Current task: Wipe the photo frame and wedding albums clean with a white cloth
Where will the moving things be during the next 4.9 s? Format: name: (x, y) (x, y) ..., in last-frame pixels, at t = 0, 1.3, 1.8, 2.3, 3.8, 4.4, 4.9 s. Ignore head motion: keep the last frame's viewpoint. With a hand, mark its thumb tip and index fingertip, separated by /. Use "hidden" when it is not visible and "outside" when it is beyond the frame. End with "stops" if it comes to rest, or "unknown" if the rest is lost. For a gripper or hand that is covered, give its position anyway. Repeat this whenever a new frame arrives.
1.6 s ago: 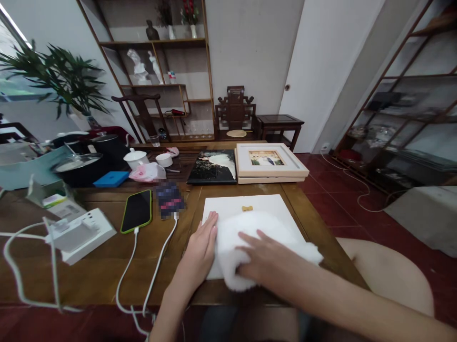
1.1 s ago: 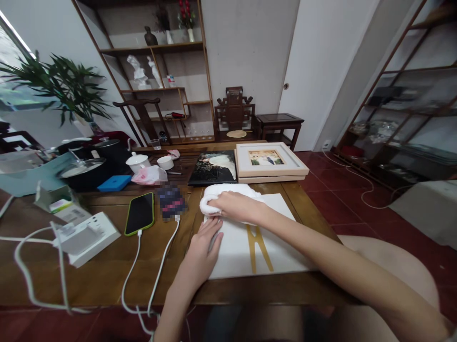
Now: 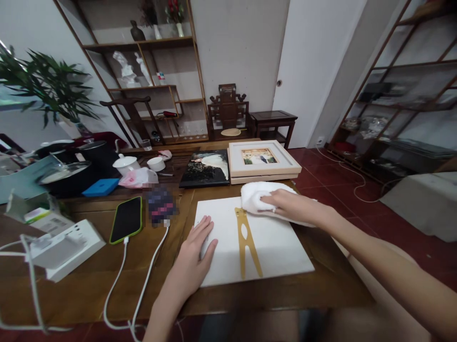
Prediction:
white fluffy cloth: (268, 198) (306, 267) (268, 196) hidden (269, 269) (247, 217) (247, 206)
left hand: (216, 241)/(217, 224) (216, 241)/(218, 224) (216, 241)/(218, 224) (216, 241)/(217, 224) (209, 240)/(219, 224) (206, 240)/(217, 222) (204, 241)/(217, 222)
right hand: (271, 209)/(268, 215) (319, 289)/(298, 294) (274, 207)/(264, 210) unknown

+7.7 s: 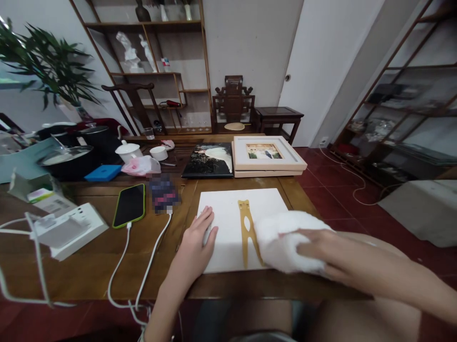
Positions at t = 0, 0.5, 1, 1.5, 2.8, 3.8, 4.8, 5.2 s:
white fluffy cloth: (257, 195) (274, 199) (278, 216) (280, 213) (276, 203) (252, 192) (248, 222) (250, 222)

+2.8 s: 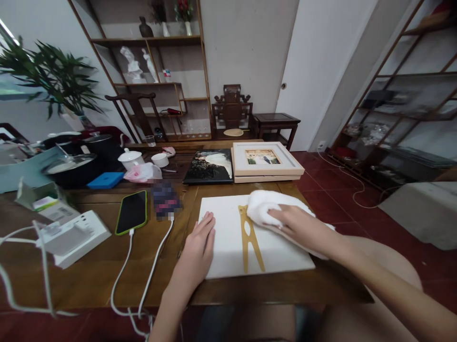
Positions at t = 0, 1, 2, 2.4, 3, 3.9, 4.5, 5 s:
white fluffy cloth: (275, 208) (252, 197) (249, 227) (251, 227) (253, 248) (244, 252) (217, 195) (271, 194)
left hand: (215, 231)/(218, 219) (215, 231)/(218, 219) (214, 231)/(219, 219) (214, 231)/(219, 219) (213, 231)/(220, 219) (201, 225)/(207, 208) (215, 232)/(220, 222) (215, 232)/(220, 221)
right hand: (280, 223)/(273, 227) (251, 211)/(242, 212) (238, 253)/(233, 255) (244, 251)/(236, 252) (241, 281)/(240, 283) (237, 282)/(233, 288) (209, 207)/(211, 210) (280, 201)/(273, 205)

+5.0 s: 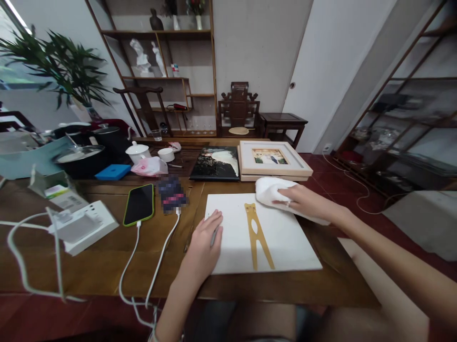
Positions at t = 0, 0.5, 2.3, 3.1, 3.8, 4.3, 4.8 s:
white fluffy cloth: (278, 194) hidden (289, 236) (292, 247) (269, 223) (256, 210) (269, 258)

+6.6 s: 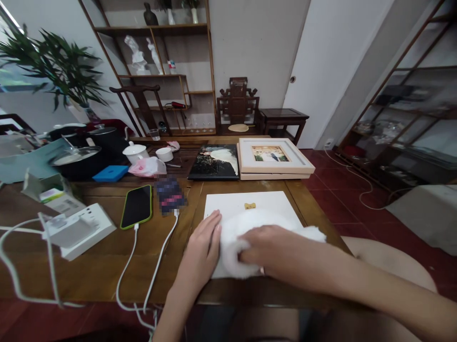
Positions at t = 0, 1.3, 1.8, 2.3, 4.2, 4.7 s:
white fluffy cloth: (256, 237) (306, 250) (277, 194) (296, 241) (264, 237) (259, 224)
right hand: (257, 262)/(254, 270) (328, 274)/(312, 277) (273, 203)/(281, 206) (302, 251)/(303, 259) (265, 257)/(262, 264) (250, 250)/(248, 253)

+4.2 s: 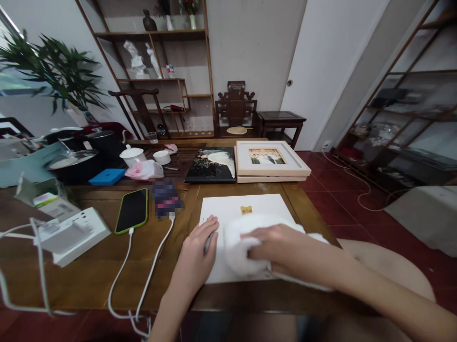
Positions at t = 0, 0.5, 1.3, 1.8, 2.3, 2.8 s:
white fluffy cloth: (258, 240) (254, 228) (248, 218) (246, 210) (258, 266) (241, 210)
left hand: (217, 234)/(223, 225) (216, 234)/(222, 225) (214, 233)/(217, 219) (212, 233)/(218, 219) (211, 233)/(218, 219) (199, 225)/(201, 208)
right hand: (260, 261)/(256, 268) (245, 254)/(242, 257) (240, 243)/(234, 244) (241, 223)/(241, 227) (238, 304)/(240, 307) (229, 224)/(226, 228)

